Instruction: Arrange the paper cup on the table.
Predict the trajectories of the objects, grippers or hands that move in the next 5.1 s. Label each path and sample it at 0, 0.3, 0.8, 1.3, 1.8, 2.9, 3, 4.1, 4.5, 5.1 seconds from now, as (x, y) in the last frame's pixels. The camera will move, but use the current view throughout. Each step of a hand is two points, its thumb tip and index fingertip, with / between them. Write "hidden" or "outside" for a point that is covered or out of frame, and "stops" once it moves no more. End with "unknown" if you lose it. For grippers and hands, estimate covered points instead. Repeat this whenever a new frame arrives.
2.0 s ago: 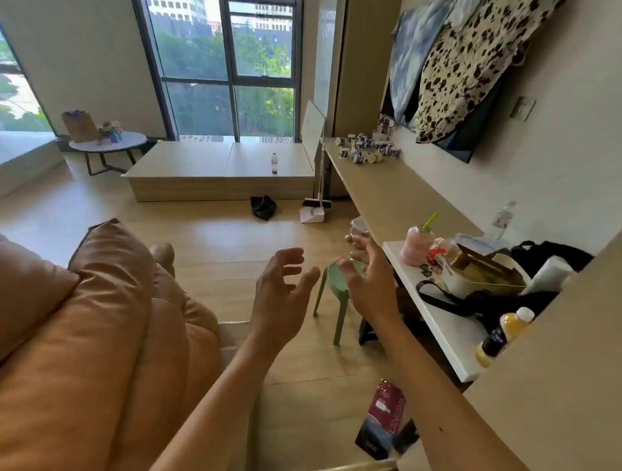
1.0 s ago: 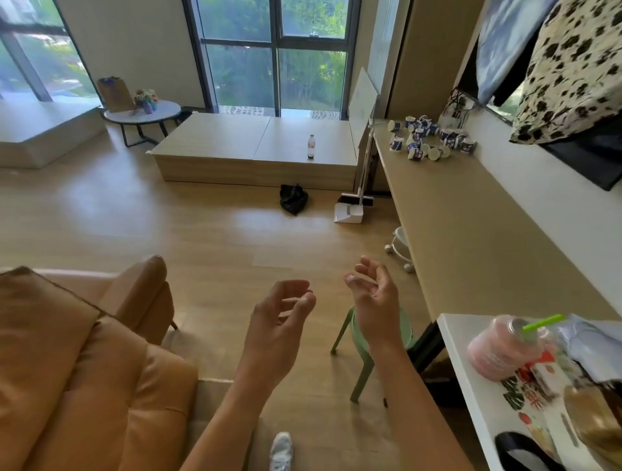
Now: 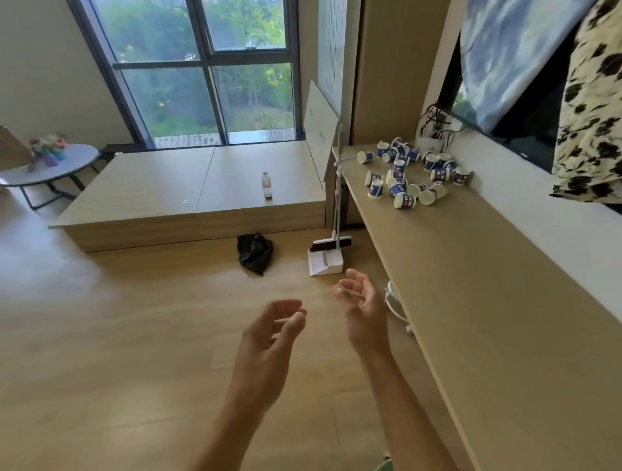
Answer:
blue paper cup: (404, 201) (404, 201) (404, 201) (404, 201) (404, 201) (428, 200) (428, 204) (451, 224) (493, 262) (608, 319)
blue paper cup: (375, 188) (375, 188) (375, 188) (375, 188) (375, 188) (375, 188) (375, 188) (437, 184) (488, 207) (562, 251)
left hand: (302, 313)/(307, 305) (322, 234)/(324, 234) (368, 177)/(371, 180) (410, 176)/(412, 176) (410, 190)/(406, 191) (422, 182)/(429, 179) (419, 175)/(423, 169) (432, 182)/(437, 191) (477, 209)/(487, 222) (542, 273)/(563, 260)
right hand: (337, 285)/(346, 270) (345, 237)/(354, 229) (393, 212)/(403, 209) (428, 194)/(434, 194) (431, 190)/(438, 191) (418, 193)/(434, 187) (418, 195)/(434, 189) (440, 213)/(457, 219) (484, 251)/(503, 260) (585, 308)/(618, 320)

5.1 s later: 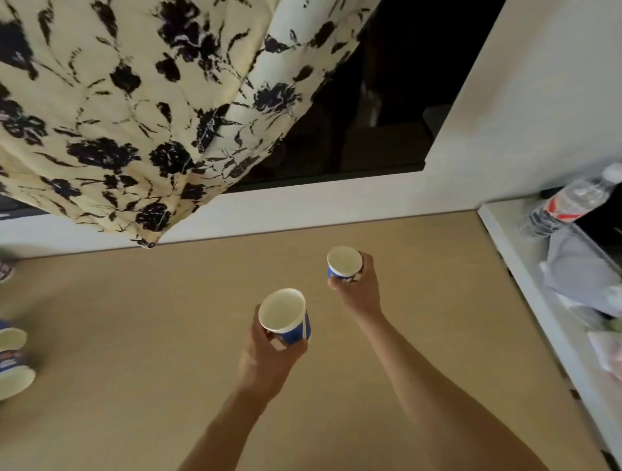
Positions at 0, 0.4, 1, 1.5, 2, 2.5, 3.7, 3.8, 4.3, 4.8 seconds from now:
blue paper cup: (344, 264) (342, 228) stops
blue paper cup: (286, 317) (302, 304) (314, 291) (345, 280) (380, 225) (379, 219) stops
left hand: (305, 347)/(289, 305) (324, 327)/(305, 294) (334, 314)/(319, 282) (354, 302)/(333, 270) (344, 305)/(329, 279) (337, 305)/(323, 282) (120, 396)/(93, 376) (74, 415)/(48, 397) outside outside
right hand: (330, 279)/(349, 258) (333, 240)/(349, 221) (337, 242)/(357, 220) (344, 292)/(342, 264) (367, 235)/(384, 222) (368, 231)/(384, 216) (167, 355)/(189, 312) (138, 374)/(158, 329) (39, 437)/(50, 393) (39, 436)/(46, 393)

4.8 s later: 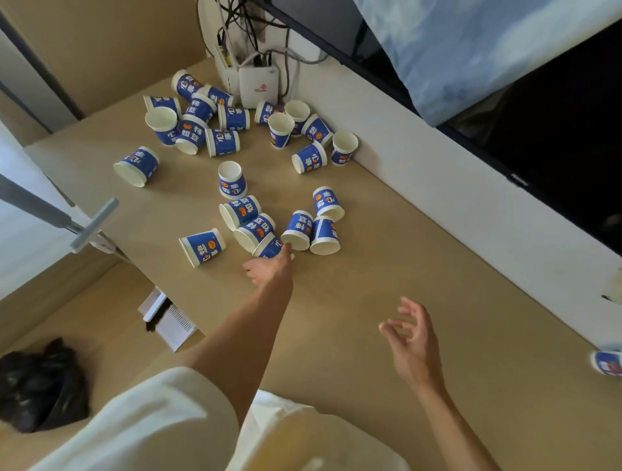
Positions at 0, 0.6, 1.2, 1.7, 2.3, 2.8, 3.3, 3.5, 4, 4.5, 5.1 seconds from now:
blue paper cup: (271, 250) (280, 272) (278, 289) (301, 302) (491, 375) outside outside outside outside outside outside
blue paper cup: (325, 236) (325, 236) (339, 265) (374, 295) (548, 402) outside outside outside outside stops
left hand: (289, 241)/(257, 263) (298, 280)/(269, 269) (295, 298)/(267, 282) (312, 319)/(294, 294) (477, 391)/(472, 352) outside outside outside outside outside outside
right hand: (382, 325)/(400, 300) (338, 246)/(344, 220) (354, 267)/(335, 252) (368, 315)/(381, 293) (523, 407)/(544, 392) outside outside outside outside outside outside

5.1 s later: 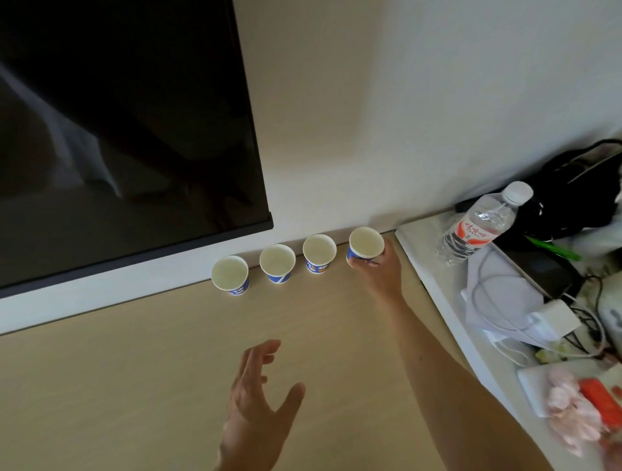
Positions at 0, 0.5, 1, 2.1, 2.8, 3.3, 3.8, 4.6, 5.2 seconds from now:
left hand: (302, 386)/(284, 346) (286, 387)/(267, 351) (202, 452)/(174, 421) outside outside outside outside outside outside
right hand: (350, 259)/(365, 244) (344, 256)/(359, 237) (294, 382)/(316, 349) outside outside outside outside outside outside

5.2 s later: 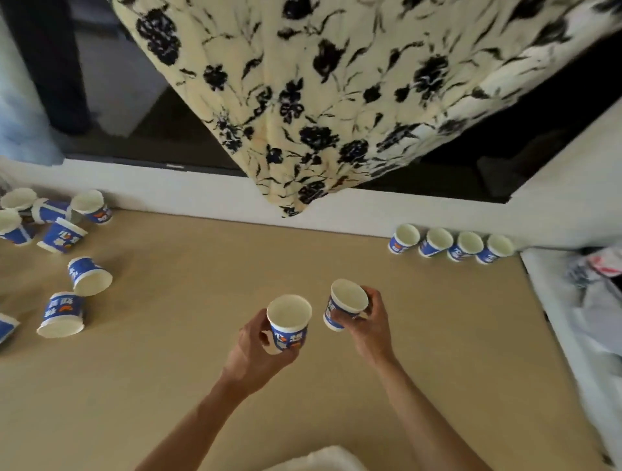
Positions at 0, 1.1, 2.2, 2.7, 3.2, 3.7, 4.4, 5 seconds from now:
blue paper cup: (345, 304) (527, 271) (522, 252) stops
blue paper cup: (289, 321) (480, 299) (454, 297) (436, 282) (412, 265) (407, 262) stops
left hand: (296, 350)/(285, 314) (485, 327)/(481, 289) (468, 324)/(451, 294) (432, 308)/(421, 283) (401, 318)/(387, 294) (393, 319)/(382, 299) (360, 335)/(344, 318) (167, 342)/(149, 329)
right hand: (332, 314)/(353, 292) (514, 271)/(540, 272) (522, 274)/(526, 274) (433, 297)/(433, 273) (399, 273)/(412, 265) (395, 271)/(409, 263) (374, 341)/(391, 319) (229, 362)/(241, 330)

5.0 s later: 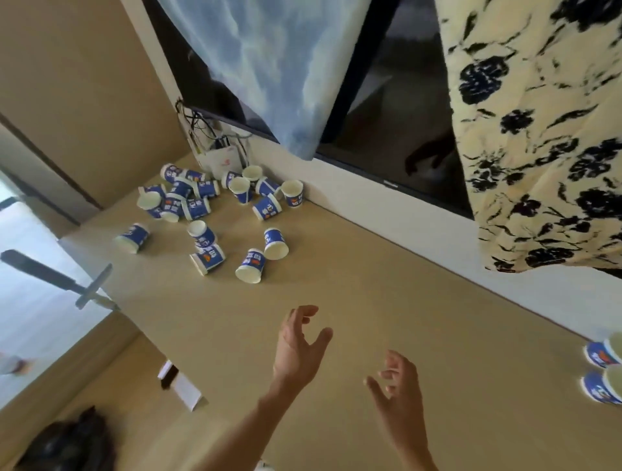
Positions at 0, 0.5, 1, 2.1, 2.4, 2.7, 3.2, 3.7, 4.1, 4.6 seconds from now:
blue paper cup: (251, 266) (252, 261) (267, 271) (335, 341) (374, 371) (476, 449) outside outside outside outside
blue paper cup: (275, 244) (275, 244) (275, 244) (278, 253) (315, 279) (396, 359) outside outside outside outside
left hand: (329, 331)/(318, 313) (251, 261)/(249, 252) (263, 283)/(256, 261) (270, 259)/(287, 242) (313, 302)/(313, 277) (391, 390)/(395, 348) outside/(582, 466) outside outside outside
right hand: (367, 379)/(386, 354) (289, 345)/(302, 318) (283, 334)/(294, 306) (315, 351)/(337, 332) (348, 374)/(378, 362) (440, 440)/(487, 444) outside outside outside outside

